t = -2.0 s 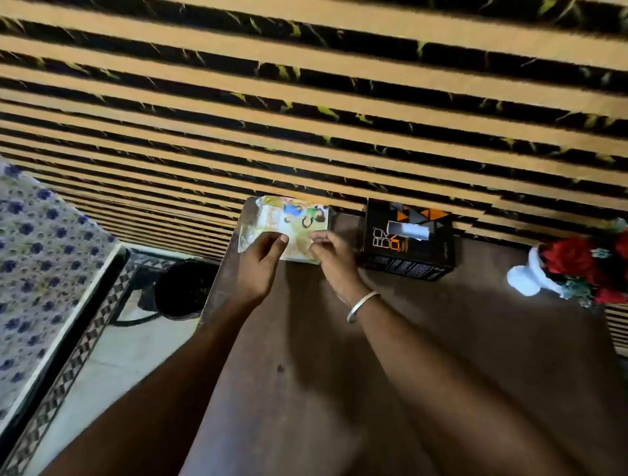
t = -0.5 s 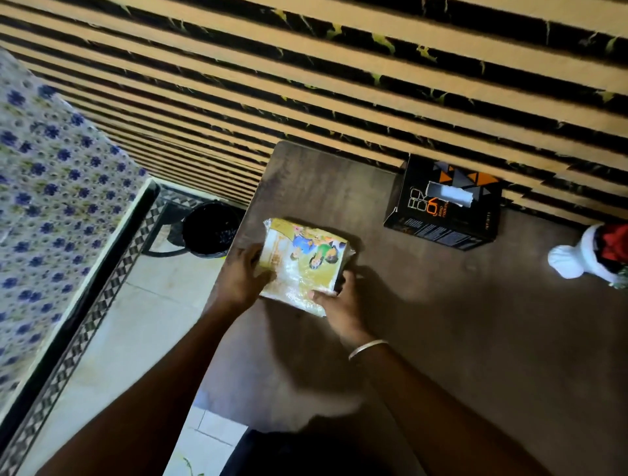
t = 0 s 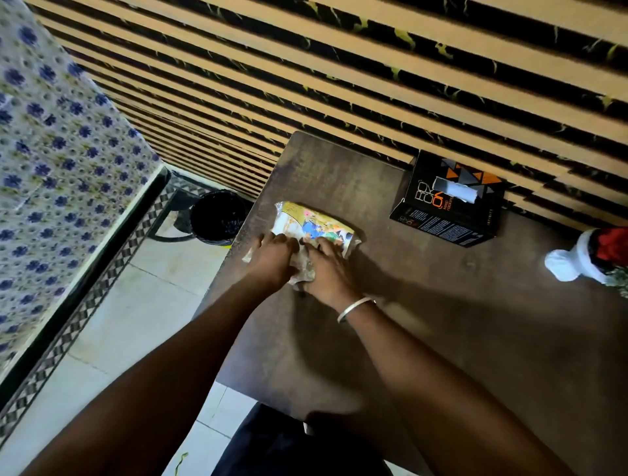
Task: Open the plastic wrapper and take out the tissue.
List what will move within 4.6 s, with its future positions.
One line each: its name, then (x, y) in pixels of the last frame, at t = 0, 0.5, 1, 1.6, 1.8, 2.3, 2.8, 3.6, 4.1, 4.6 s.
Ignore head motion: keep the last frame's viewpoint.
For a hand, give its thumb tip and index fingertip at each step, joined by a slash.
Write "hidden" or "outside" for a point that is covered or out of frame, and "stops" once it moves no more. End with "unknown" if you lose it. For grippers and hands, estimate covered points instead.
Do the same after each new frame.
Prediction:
clear plastic wrapper with yellow print: (308, 238) (300, 246) (298, 256) (298, 266) (298, 262) (298, 259) (301, 264) (294, 264) (296, 260) (309, 246)
stack of white tissues with orange border: (308, 236) (301, 243) (300, 251) (300, 254) (302, 253) (300, 252) (304, 257) (296, 259) (297, 259) (306, 244)
left hand: (295, 269)/(295, 249) (259, 291)/(271, 286) (263, 296)/(256, 295) (269, 315)/(273, 325) (270, 308)/(262, 318) (269, 338)/(267, 333) (266, 317)/(252, 280) (289, 285)/(283, 286) (295, 275)/(293, 270) (301, 265)/(307, 267)
right hand: (294, 285)/(307, 243) (289, 287)/(297, 271) (288, 306)/(293, 299) (293, 301)/(297, 293) (291, 298)/(297, 284) (306, 286)/(285, 294) (312, 321)/(310, 322) (317, 227)/(333, 200) (310, 249)/(314, 238) (336, 235)/(330, 226)

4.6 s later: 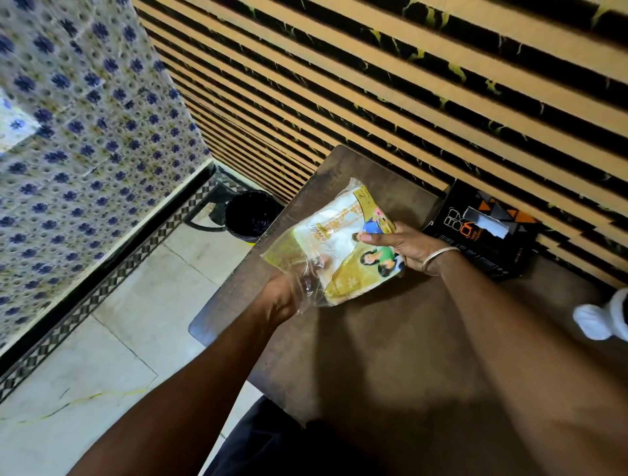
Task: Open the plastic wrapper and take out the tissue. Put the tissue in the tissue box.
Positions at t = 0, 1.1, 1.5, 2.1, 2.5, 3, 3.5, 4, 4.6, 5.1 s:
clear plastic wrapper with yellow print: (332, 247) (346, 253) (364, 221) (363, 211) stops
stack of white tissues with orange border: (330, 245) (318, 252) (242, 214) (291, 279) (315, 286) (319, 287) (323, 288) (323, 309) stops
left hand: (321, 263)/(326, 266) (312, 258)/(309, 242) (238, 230)/(235, 217) (284, 280)/(284, 260) (300, 290)/(314, 275) unknown
right hand: (359, 242)/(355, 234) (374, 248)/(380, 243) (392, 236)/(405, 236) (395, 243)/(413, 256) (327, 308)/(328, 283) unknown

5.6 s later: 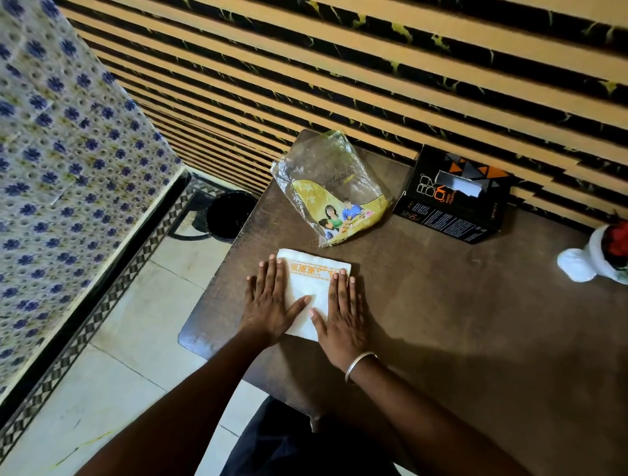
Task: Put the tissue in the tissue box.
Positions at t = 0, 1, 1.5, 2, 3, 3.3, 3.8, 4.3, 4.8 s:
black tissue box with orange triangles: (454, 193) (464, 197) (479, 258) (497, 330) (495, 329) stops
left hand: (305, 295)/(278, 259) (434, 187)/(434, 184) unknown
right hand: (313, 309)/(338, 277) (506, 216)/(497, 212) unknown

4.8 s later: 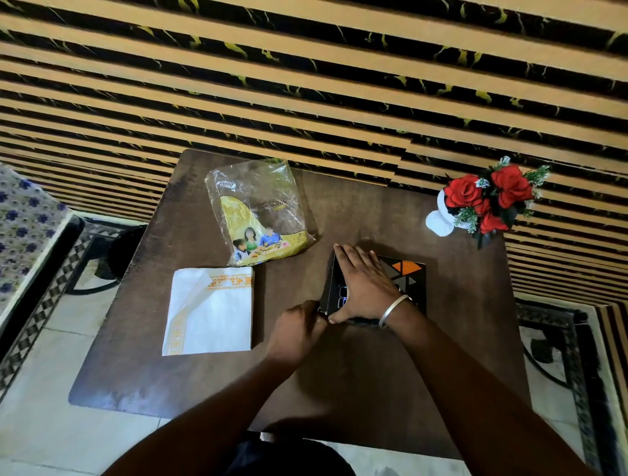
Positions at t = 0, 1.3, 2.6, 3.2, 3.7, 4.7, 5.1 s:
left hand: (324, 316)/(321, 305) (294, 300)/(314, 297) (326, 324)/(309, 297) (207, 300)/(149, 300) (209, 314)/(183, 311) (203, 319)/(207, 307) (189, 326)/(195, 318)
right hand: (328, 320)/(338, 243) (322, 295)/(329, 248) (325, 332)/(332, 248) (324, 327)/(330, 249) (324, 331)/(330, 252) stops

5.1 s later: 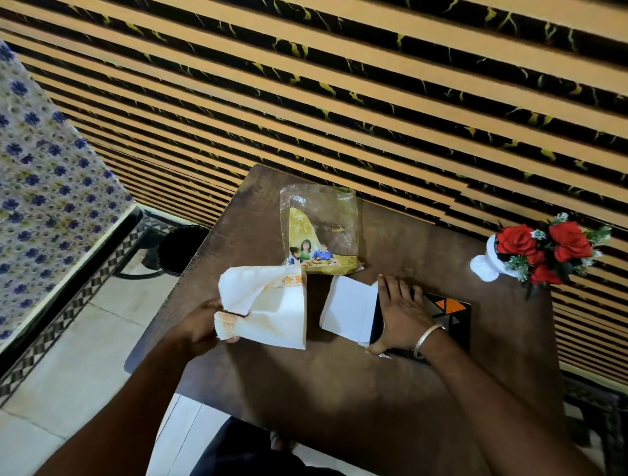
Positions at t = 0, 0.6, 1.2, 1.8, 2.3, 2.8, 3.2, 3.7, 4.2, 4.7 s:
stack of white tissues with orange border: (265, 306) (336, 309) (337, 319) (335, 311) (342, 308) (337, 321) (342, 322) (348, 325) (356, 329) hidden
black tissue box with orange triangles: (422, 325) (423, 334) (421, 334) (423, 332) (424, 334) (425, 335) (423, 336) (424, 336) (422, 338) (411, 338)
left hand: (241, 319)/(249, 313) (321, 321)/(322, 313) (325, 323)/(328, 310) (314, 305)/(321, 295) (330, 312)/(330, 318) (314, 328)/(316, 322) (322, 313)/(327, 315) (338, 314)/(342, 317) (357, 316)/(363, 324) (381, 333)/(385, 332)
right hand: (365, 350)/(378, 276) (369, 365)/(380, 286) (365, 361)/(379, 282) (367, 363)/(381, 283) (368, 366)/(381, 292) (370, 363)/(385, 285) (368, 365)/(382, 286) (368, 368)/(382, 287) (367, 369)/(380, 289) (356, 366)/(368, 288)

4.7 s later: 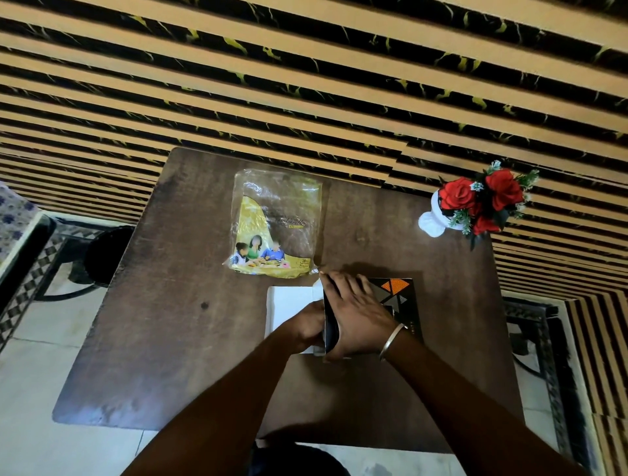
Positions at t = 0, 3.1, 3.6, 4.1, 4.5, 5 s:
right hand: (320, 355)/(321, 271) (323, 362)/(317, 276) (307, 357)/(308, 272) (305, 352)/(312, 291) (318, 334)/(317, 300) (308, 349)/(309, 289)

